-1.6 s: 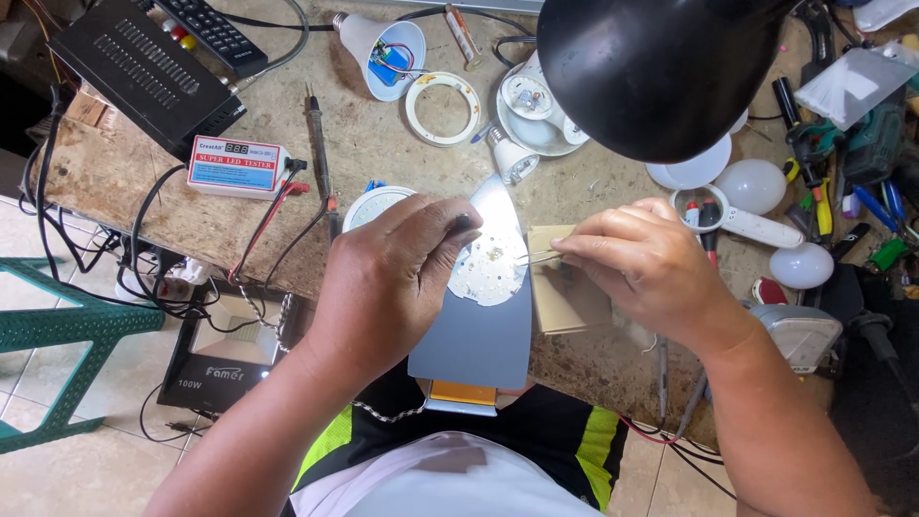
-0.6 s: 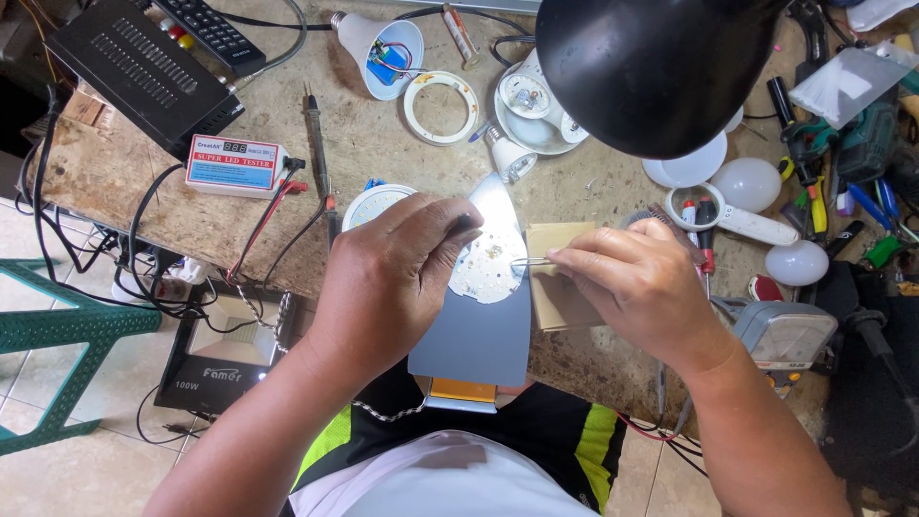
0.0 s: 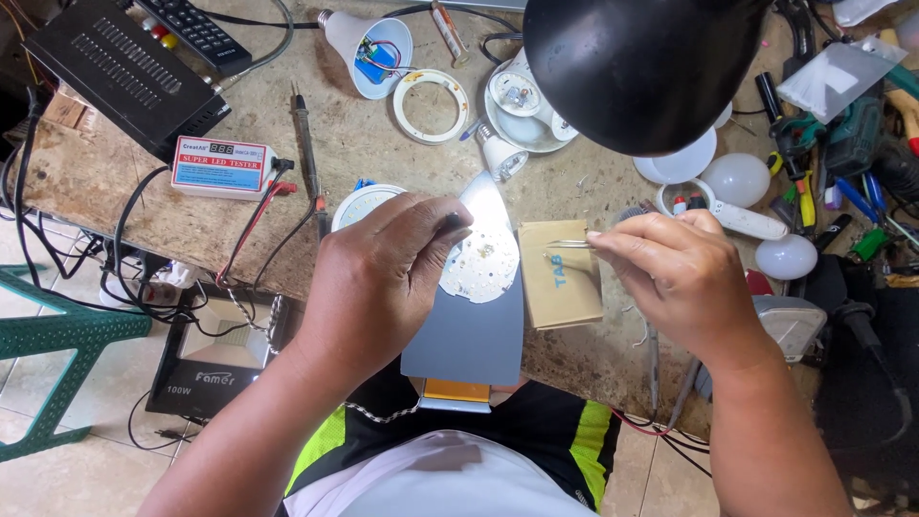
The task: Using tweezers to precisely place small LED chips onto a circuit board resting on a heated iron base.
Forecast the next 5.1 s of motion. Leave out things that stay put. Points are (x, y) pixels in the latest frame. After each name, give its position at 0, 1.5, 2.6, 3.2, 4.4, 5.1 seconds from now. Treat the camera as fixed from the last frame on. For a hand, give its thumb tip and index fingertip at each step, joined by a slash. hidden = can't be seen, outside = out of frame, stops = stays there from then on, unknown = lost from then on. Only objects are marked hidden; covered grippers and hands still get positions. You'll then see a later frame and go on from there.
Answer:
curved silver tweezers: (584, 244) (553, 259) (581, 246) (543, 250) (547, 253) (567, 252)
left hand: (458, 232)/(460, 221) (460, 232)/(459, 219) (460, 234)/(462, 218) (474, 242)/(475, 227) (470, 243)/(470, 231) (471, 243)/(472, 235)
right hand: (605, 250)/(592, 239) (570, 271)/(563, 255) (597, 257)/(591, 240) (562, 261)/(553, 247) (565, 264)/(559, 248) (580, 264)/(577, 248)

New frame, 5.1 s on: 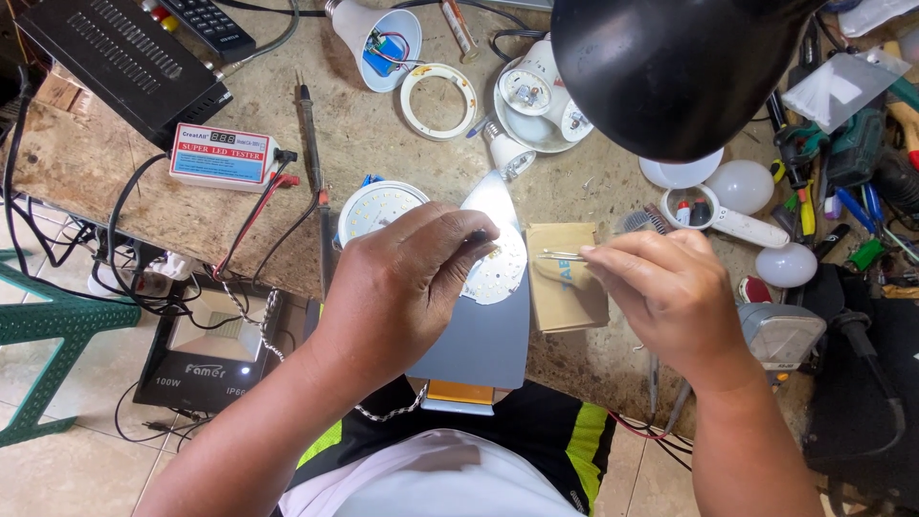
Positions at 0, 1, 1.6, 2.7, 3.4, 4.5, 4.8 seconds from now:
curved silver tweezers: (577, 256) (557, 255) (566, 269) (597, 274) (544, 290) (598, 289) (543, 295)
right hand: (590, 269)/(588, 252) (577, 263)/(570, 252) (584, 281)/(577, 266) (616, 288)/(607, 272) (555, 301)/(553, 289) (603, 301)/(607, 287) (554, 307)/(554, 293)

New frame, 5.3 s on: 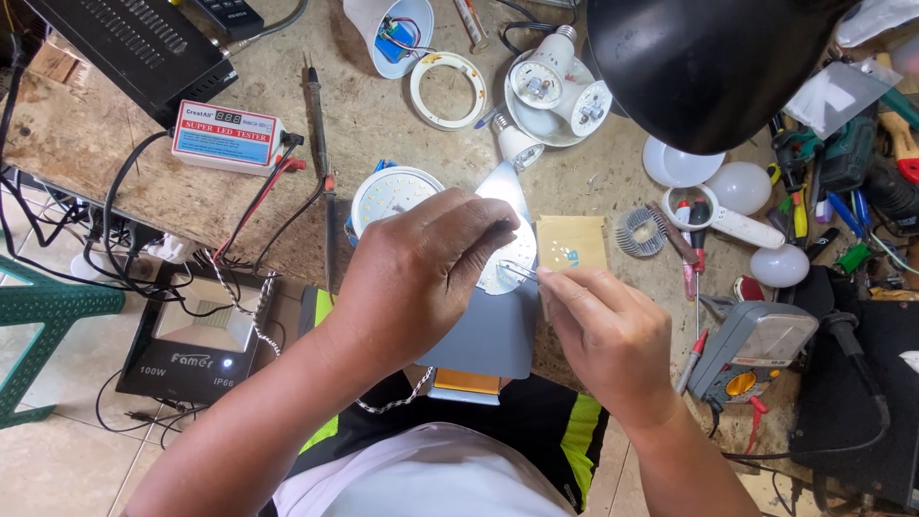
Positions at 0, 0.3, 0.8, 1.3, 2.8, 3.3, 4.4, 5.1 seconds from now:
curved silver tweezers: (534, 276) (554, 272) (592, 294) (605, 298) (542, 293) (584, 296) (560, 298) (583, 296)
straight dark tweezers: (500, 227) (499, 227) (506, 229) (517, 239) (454, 262) (452, 273) (447, 281) (446, 282)
left hand: (507, 237)/(504, 224) (509, 236)/(506, 223) (514, 239)/(511, 226) (523, 245)/(527, 234) (452, 265)/(458, 256) (449, 276)/(454, 267) (447, 284)/(450, 274) (446, 286)/(449, 276)
right hand: (542, 288)/(541, 274) (563, 289)/(563, 272) (599, 309)/(604, 294) (609, 315)/(614, 295) (548, 312)/(554, 294) (589, 317)/(599, 299) (565, 315)/(570, 296) (587, 315)/(596, 298)

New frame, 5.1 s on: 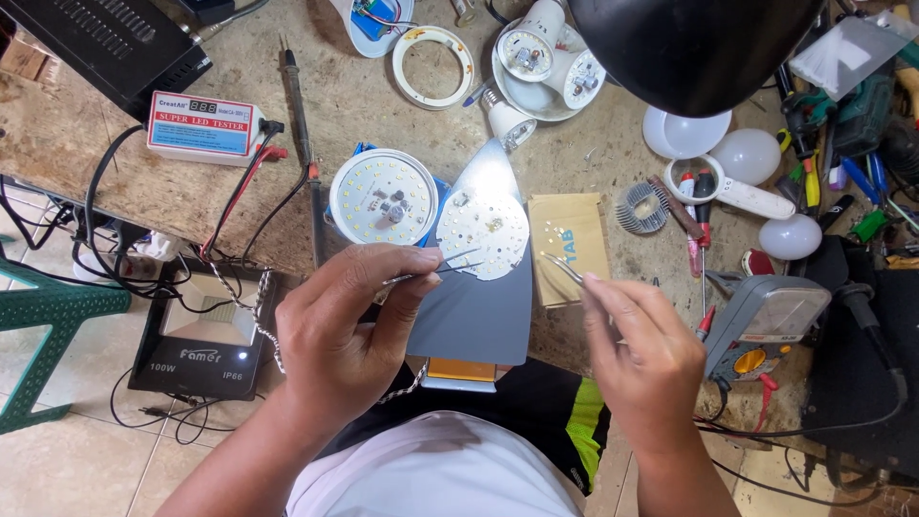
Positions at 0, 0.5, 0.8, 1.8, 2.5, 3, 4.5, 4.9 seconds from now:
curved silver tweezers: (577, 279) (611, 281) (541, 292) (547, 287) (551, 285) (525, 284) (601, 281) (620, 292)
straight dark tweezers: (425, 270) (427, 272) (427, 271) (423, 269) (425, 267) (417, 268) (23, 321) (108, 329)
left hand: (426, 274)/(428, 263) (428, 277)/(430, 266) (429, 276)/(429, 264) (421, 274)/(423, 264) (427, 272)/(426, 260) (417, 274)/(418, 260) outside/(20, 308) (142, 303)/(123, 300)
right hand: (583, 298)/(591, 280) (611, 298)/(625, 275) (546, 311)/(550, 287) (550, 309)/(557, 290) (551, 304)/(561, 282) (532, 302)/(534, 281) (605, 296)/(610, 281) (624, 299)/(631, 288)

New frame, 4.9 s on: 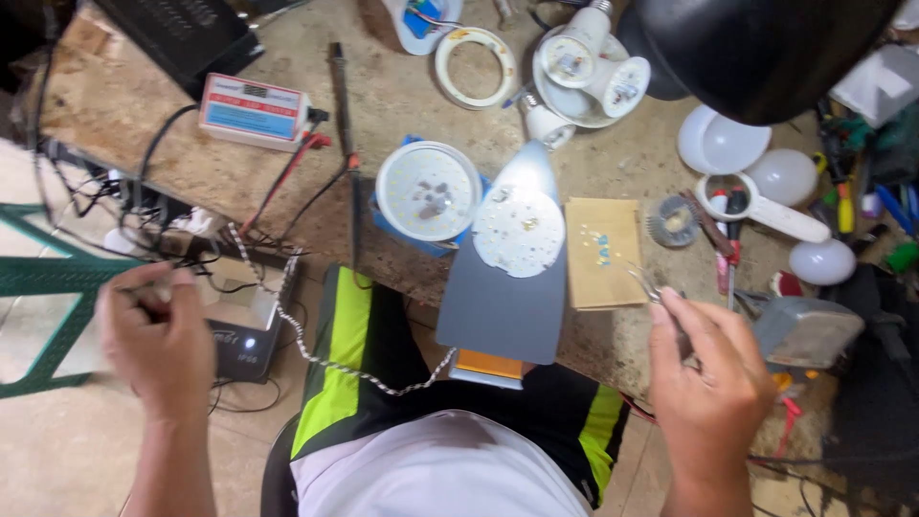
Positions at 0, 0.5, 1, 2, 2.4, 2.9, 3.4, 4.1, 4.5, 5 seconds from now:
curved silver tweezers: (655, 297) (691, 307) (721, 311) (725, 316) (712, 300) (711, 310) (589, 297) (558, 298) (548, 294) (562, 295)
straight dark tweezers: (149, 296) hidden hidden hidden (179, 267) (179, 234) (416, 286) (454, 260) (443, 265) (454, 251)
white power plug with braided cord: (202, 223) (177, 226) (186, 226) (203, 232) (192, 208) (213, 188) (221, 182) stops
left hand: (181, 274)/(165, 269) (217, 233)/(198, 227) (207, 228)/(200, 227) (217, 236)/(200, 238) (201, 224)/(168, 216) (229, 217)/(169, 189) (393, 301)/(407, 280) (438, 268)/(389, 246) (445, 282)/(401, 268) (464, 264)/(429, 247)
right hand: (659, 305)/(667, 294) (688, 310)/(704, 300) (720, 316)/(735, 307) (726, 322)/(742, 308) (714, 303)/(727, 296) (712, 310)/(726, 303) (594, 316)/(599, 298) (559, 315)/(566, 297) (550, 314)/(558, 294) (560, 320)/(571, 299)

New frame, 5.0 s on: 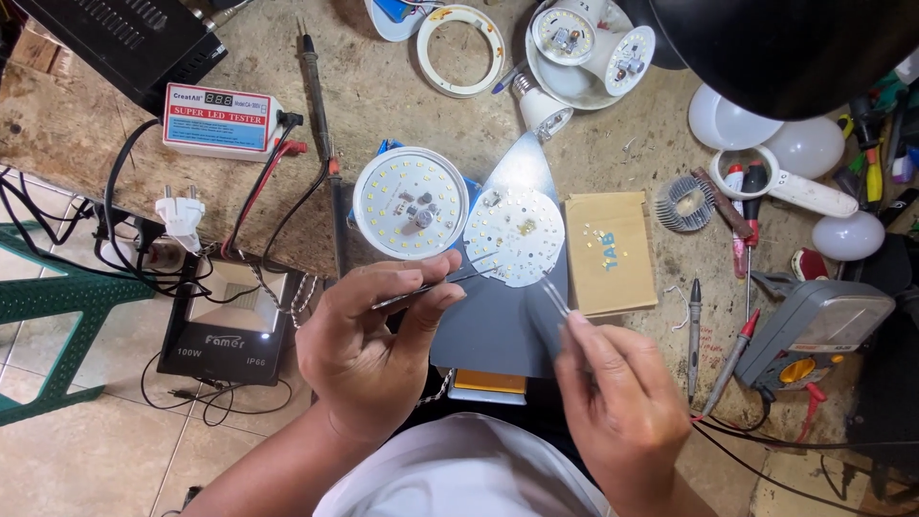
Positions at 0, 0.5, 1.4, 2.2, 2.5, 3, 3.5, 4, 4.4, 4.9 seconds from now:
curved silver tweezers: (564, 310) (614, 311) (620, 303) (576, 300) (544, 301) (549, 297) (647, 316) (553, 300) (534, 290) (530, 289)
straight dark tweezers: (438, 283) (453, 246) (458, 251) (468, 246) (466, 246) (461, 247) (443, 247) (435, 253) (428, 253) (425, 255)
left hand: (451, 294)/(409, 283) (464, 254)/(432, 239) (472, 261)/(443, 245) (490, 248)/(474, 231) (490, 247)/(480, 233) (488, 253)/(467, 230) (454, 254)/(421, 239) (452, 258)/(431, 242) stops
right hand: (564, 338)/(574, 316) (607, 332)/(626, 312) (613, 322)/(631, 304) (577, 325)/(589, 300) (548, 323)/(552, 301) (556, 318)/(557, 300) (646, 333)/(662, 316) (558, 325)/(561, 302) (543, 314)/(546, 291) (542, 311)/(538, 291)

